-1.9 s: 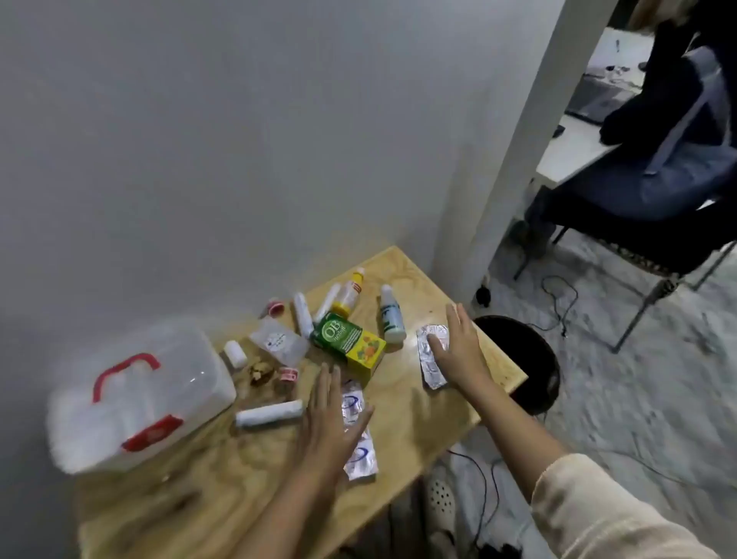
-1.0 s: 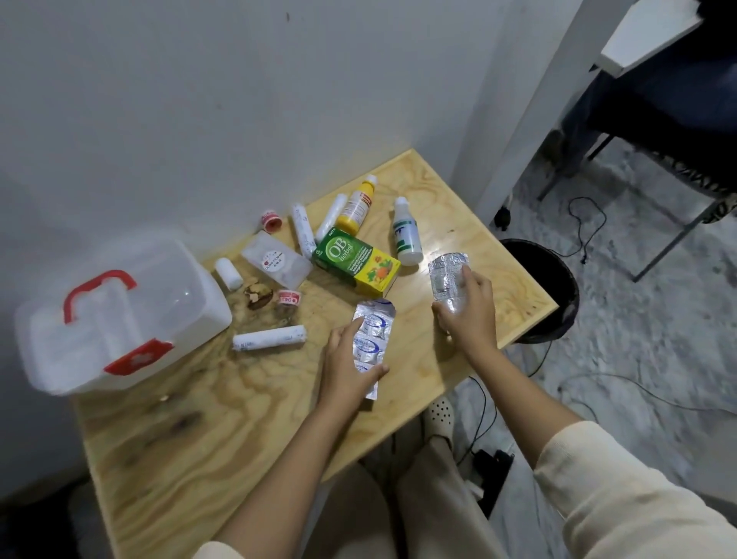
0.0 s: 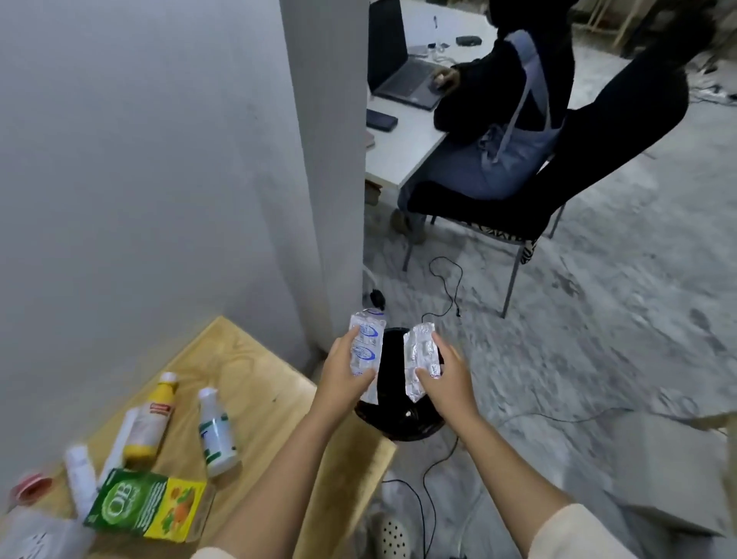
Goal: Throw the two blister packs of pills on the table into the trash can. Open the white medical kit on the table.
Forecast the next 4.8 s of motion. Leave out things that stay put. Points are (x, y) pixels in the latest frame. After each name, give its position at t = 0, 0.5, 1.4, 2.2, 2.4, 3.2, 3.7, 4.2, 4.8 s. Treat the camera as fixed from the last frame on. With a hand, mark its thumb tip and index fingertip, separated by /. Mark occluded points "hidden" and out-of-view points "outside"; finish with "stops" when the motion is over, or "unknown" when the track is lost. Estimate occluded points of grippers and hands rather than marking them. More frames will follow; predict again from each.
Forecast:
blister pack with blue print: (366, 353) (397, 344) (379, 402) hidden hidden hidden hidden hidden hidden
silver blister pack: (420, 360) (434, 346) (407, 411) hidden hidden hidden hidden hidden hidden
left hand: (370, 371)/(358, 327) (398, 354)/(392, 325) (364, 339)/(344, 310) outside outside outside outside outside outside
right hand: (418, 370)/(431, 332) (438, 351)/(441, 325) (412, 341)/(419, 316) outside outside outside outside outside outside

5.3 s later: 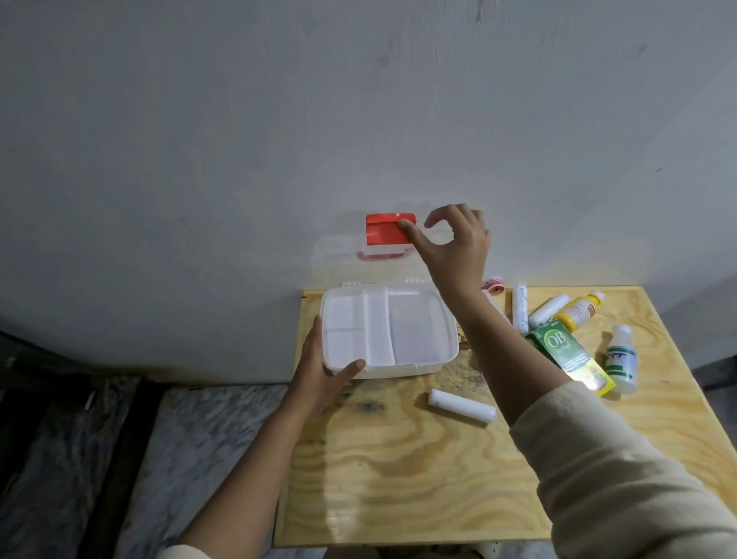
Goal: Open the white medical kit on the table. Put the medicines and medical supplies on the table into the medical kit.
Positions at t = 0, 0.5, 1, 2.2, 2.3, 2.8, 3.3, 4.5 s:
white medical kit with red handle: (388, 326) (388, 326) (396, 341) stops
green and yellow medicine box: (570, 357) (570, 357) (570, 357) (557, 361) (550, 348) (450, 332) (414, 337) (407, 336)
left hand: (363, 358)/(319, 312) (365, 357)/(321, 312) (366, 374)/(324, 324) (383, 381)/(328, 321) (383, 382)/(328, 321) (390, 387)/(332, 310) (389, 386)/(336, 303) (389, 386)/(339, 306)
right hand: (404, 221)/(424, 228) (433, 227)/(426, 215) (451, 225)/(459, 210) (545, 376)/(584, 363) (537, 366)/(574, 350) (458, 347)/(466, 297) (413, 350)/(413, 303) (401, 349)/(413, 317)

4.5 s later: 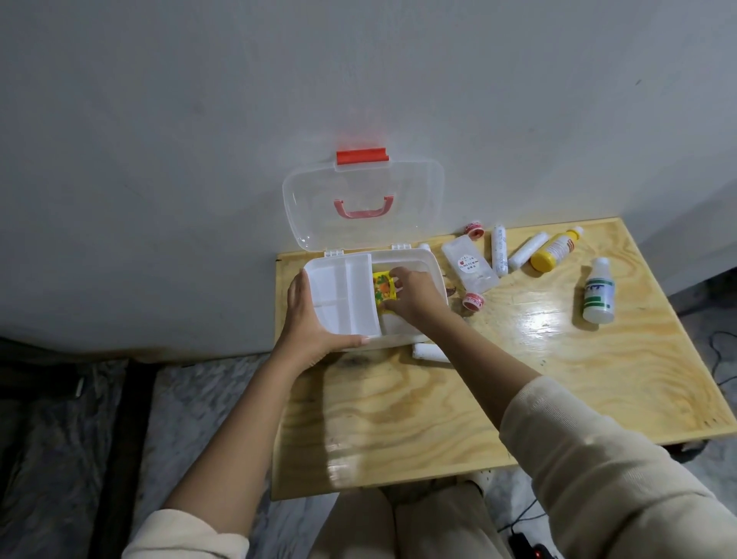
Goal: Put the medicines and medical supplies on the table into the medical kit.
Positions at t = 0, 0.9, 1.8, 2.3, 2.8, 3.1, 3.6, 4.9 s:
clear plastic case with round label: (469, 264) (472, 262) (395, 283) (390, 286) (386, 285) stops
white bottle with green label: (599, 292) (599, 292) (599, 292) (599, 292) (599, 292) (599, 292) (599, 292) (502, 257)
right hand: (381, 302)/(391, 269) (466, 280)/(483, 274) (410, 302)/(404, 263) (394, 304)/(406, 273) (379, 302)/(393, 266) (379, 300)/(390, 264) (491, 251)/(487, 239) (482, 289)/(493, 270)

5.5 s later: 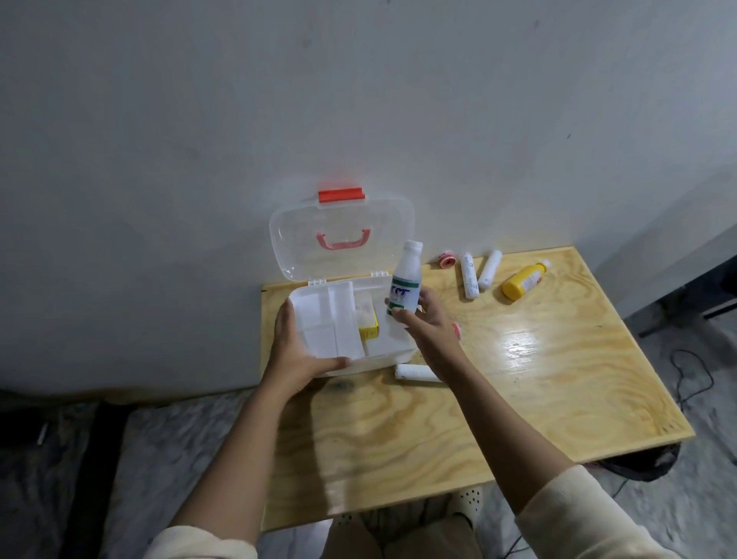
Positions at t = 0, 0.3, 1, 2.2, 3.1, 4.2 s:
white bottle with green label: (405, 280) (393, 298) (380, 325) (371, 333) stops
yellow bottle with white cap: (525, 280) (525, 280) (525, 280) (525, 280) (509, 293) (395, 324)
right hand: (394, 311)/(399, 291) (379, 327)/(390, 295) (372, 347)/(375, 311) (379, 331)/(381, 325) (508, 280)/(514, 290) (388, 339)/(392, 309)

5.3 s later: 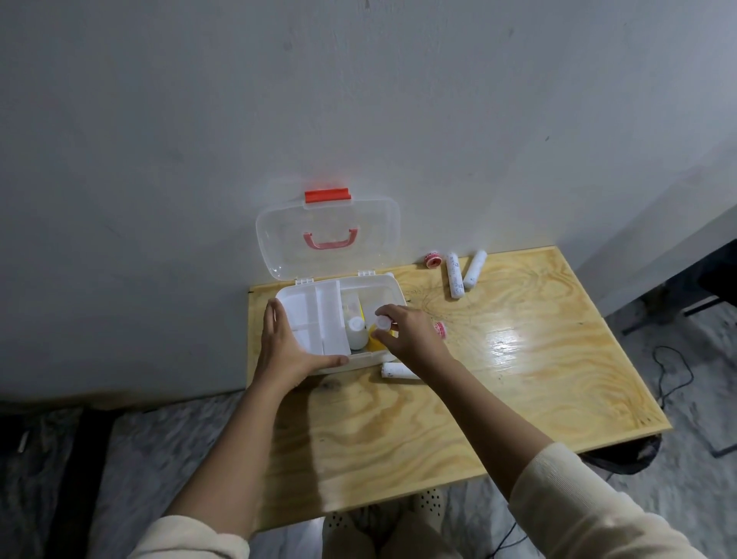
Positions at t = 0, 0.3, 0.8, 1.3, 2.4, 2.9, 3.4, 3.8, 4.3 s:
pair of white bandage rolls: (464, 273) (464, 273) (464, 273) (465, 264) (391, 274) (381, 288) (374, 291) (372, 300) (377, 293)
right hand: (374, 330)/(377, 312) (372, 330)/(377, 308) (449, 275)/(450, 267) (454, 276)/(473, 261) (381, 284)/(389, 265) (370, 307)/(377, 274) (364, 307)/(367, 282) (370, 301)/(367, 291) (426, 321)/(421, 311)

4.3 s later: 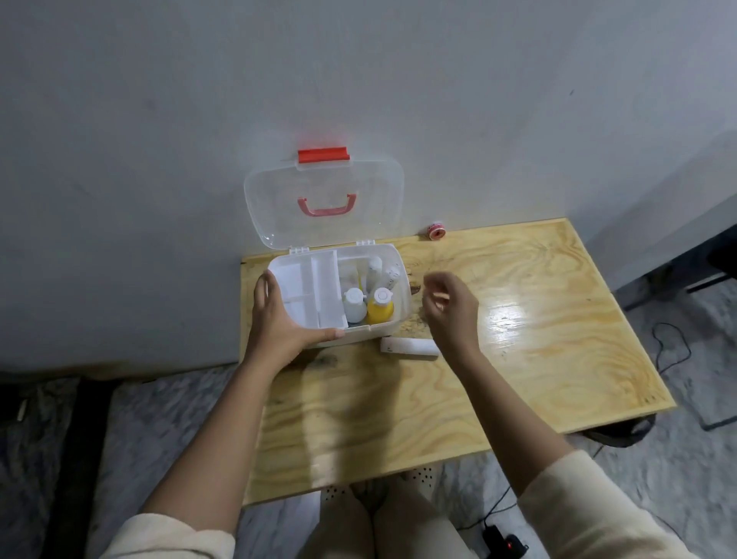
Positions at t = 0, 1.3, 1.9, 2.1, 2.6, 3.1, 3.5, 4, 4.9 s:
long white bandage roll: (410, 347) (416, 289) (402, 254) (401, 258) (404, 272) (417, 290) (459, 290) (309, 263) (326, 276)
short white bandage roll: (392, 248) (392, 248) (392, 248) (394, 250) (398, 264) (413, 283) (452, 275) (294, 250) (295, 309)
left hand: (345, 331)/(271, 264) (343, 334)/(268, 263) (330, 335)/(254, 267) (331, 334)/(253, 267) (334, 335)/(257, 268) (346, 331)/(268, 268) (345, 335)/(275, 270) (334, 333)/(286, 273) (327, 335)/(271, 278)
right hand: (429, 296)/(423, 285) (413, 268)/(414, 263) (385, 248)/(401, 237) (391, 255)/(399, 241) (398, 269)/(414, 251) (411, 293)/(415, 275) (449, 279)/(459, 264) (296, 256)/(303, 232) (305, 309)/(297, 291)

